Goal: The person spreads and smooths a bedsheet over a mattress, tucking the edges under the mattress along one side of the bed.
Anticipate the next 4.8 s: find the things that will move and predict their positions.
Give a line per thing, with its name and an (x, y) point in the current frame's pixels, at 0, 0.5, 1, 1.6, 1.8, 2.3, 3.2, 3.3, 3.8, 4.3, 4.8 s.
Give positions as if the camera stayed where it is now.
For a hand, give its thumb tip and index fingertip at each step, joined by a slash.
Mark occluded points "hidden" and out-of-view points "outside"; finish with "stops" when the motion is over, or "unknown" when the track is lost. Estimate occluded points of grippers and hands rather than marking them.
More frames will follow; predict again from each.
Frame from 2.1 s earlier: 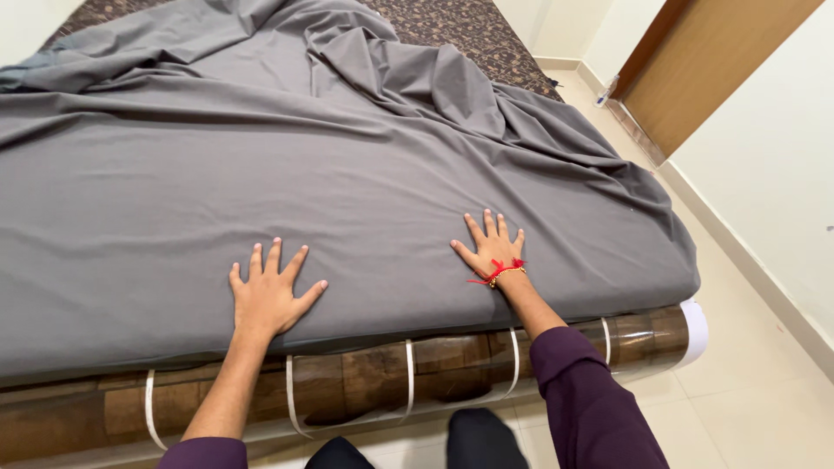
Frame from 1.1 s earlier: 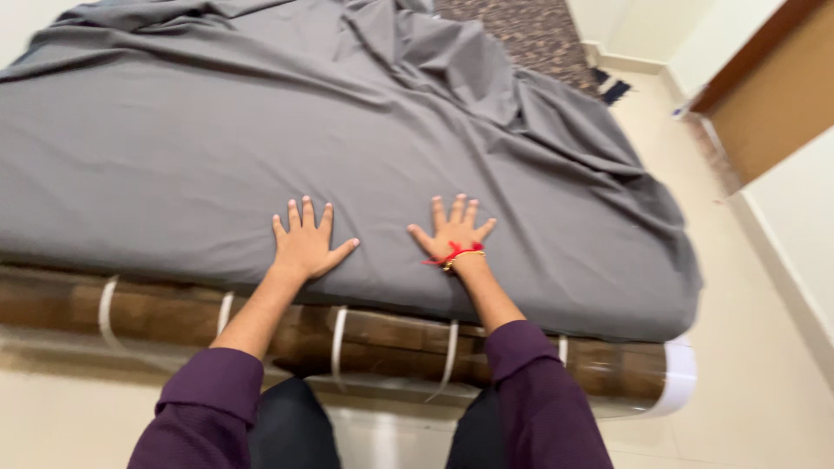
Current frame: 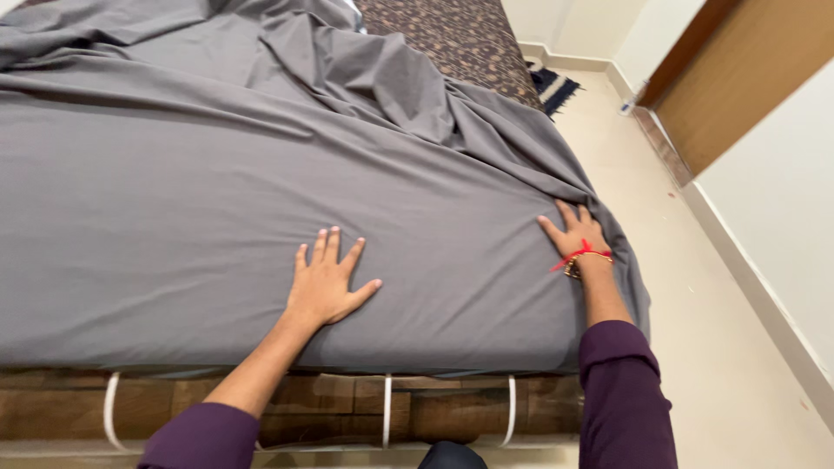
grey bedsheet: (284, 176) (256, 177) (248, 178) (255, 191) (251, 192) (262, 198) (224, 205) (224, 202) (212, 204) (208, 201) (191, 187)
left hand: (379, 284)/(359, 238) (373, 280)/(354, 234) (369, 270)/(354, 252) (397, 353)/(418, 327) (393, 354)/(414, 325) (267, 353)/(286, 294) (255, 358)/(263, 302) (257, 356)/(263, 304) (258, 355)/(262, 300) (248, 350)/(254, 303) (82, 354)/(76, 298)
right hand: (537, 219)/(560, 196) (456, 333)/(465, 287) (511, 337)/(522, 323) (430, 385)/(449, 360) (428, 387)/(447, 357) (425, 360)/(413, 303) (281, 413)/(290, 363) (269, 402)/(289, 354) (301, 400)/(325, 354) (294, 401)/(321, 345) (137, 418)/(151, 349)

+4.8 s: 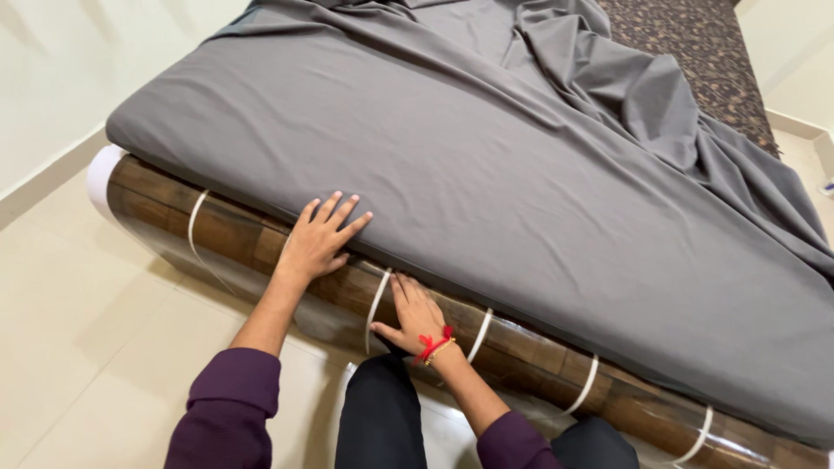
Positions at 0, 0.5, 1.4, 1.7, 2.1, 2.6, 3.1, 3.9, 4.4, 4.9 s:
grey bedsheet: (489, 156) (476, 148) (473, 146) (467, 155) (463, 155) (499, 150) (549, 163) (655, 216) (702, 224) (705, 227)
left hand: (344, 255)/(370, 211) (310, 227)/(341, 191) (296, 229)/(324, 183) (350, 222)/(329, 191) (459, 253)/(450, 212) (559, 293)/(539, 239) (611, 315)/(600, 261) (661, 326)/(620, 268) (823, 413)/(790, 342) (833, 416)/(809, 350)
right hand: (372, 325)/(395, 274) (349, 305)/(363, 268) (304, 281)/(312, 235) (419, 274)/(430, 237) (603, 314)/(626, 288) (630, 322)/(653, 296) (637, 330)/(661, 302) (831, 417)/outside outside outside

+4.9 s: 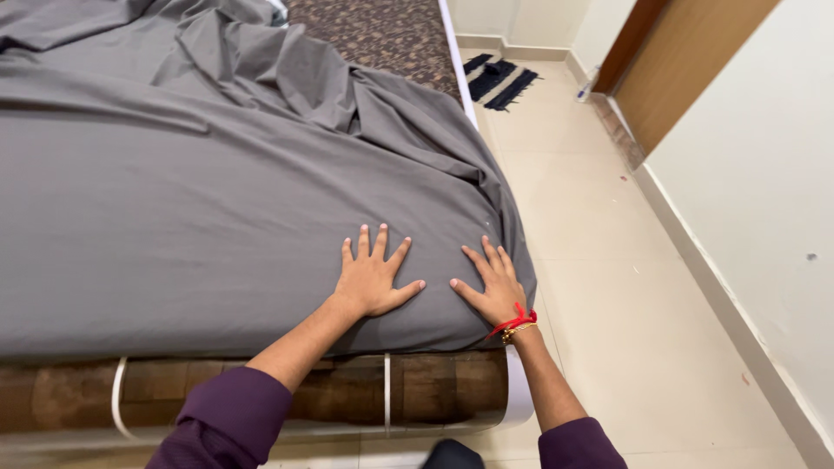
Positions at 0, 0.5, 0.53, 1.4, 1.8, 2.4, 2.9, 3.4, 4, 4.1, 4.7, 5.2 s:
grey bedsheet: (215, 169) (249, 163) (252, 159) (309, 166) (320, 167) (282, 153) (272, 130) (285, 152) (332, 173) (347, 166) (296, 159) (296, 151)
left hand: (422, 283)/(406, 236) (474, 239)/(457, 199) (474, 239)/(457, 199) (477, 242)/(467, 204) (449, 225)/(425, 197) (452, 222)/(417, 196) (453, 217)/(419, 188) (453, 218)/(419, 189) (444, 220)/(414, 194) (447, 221)/(417, 195) (441, 214)/(412, 187) (443, 213)/(408, 179)
right hand: (452, 285)/(465, 249) (461, 280)/(476, 243) (461, 280)/(478, 243) (467, 293)/(494, 244) (454, 291)/(480, 234) (478, 182)/(473, 185) (500, 124)/(500, 128) (468, 107)/(465, 97) (490, 87)/(488, 79) (476, 79)/(479, 59) (450, 79)/(455, 65) (445, 74)/(438, 56)

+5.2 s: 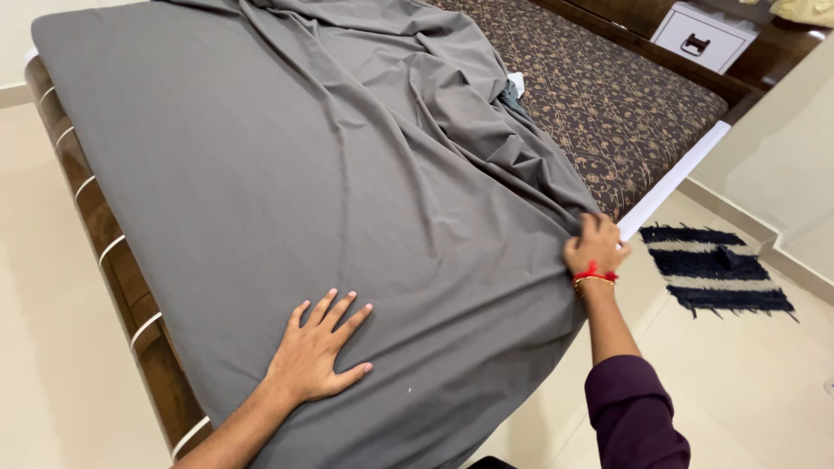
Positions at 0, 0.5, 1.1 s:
grey bedsheet: (326, 202) (370, 218) (394, 205)
left hand: (369, 366)/(369, 304) (370, 369)/(371, 311) (359, 418)/(332, 359)
right hand: (576, 240)/(584, 219) (548, 222)/(570, 205) (539, 210)/(557, 192)

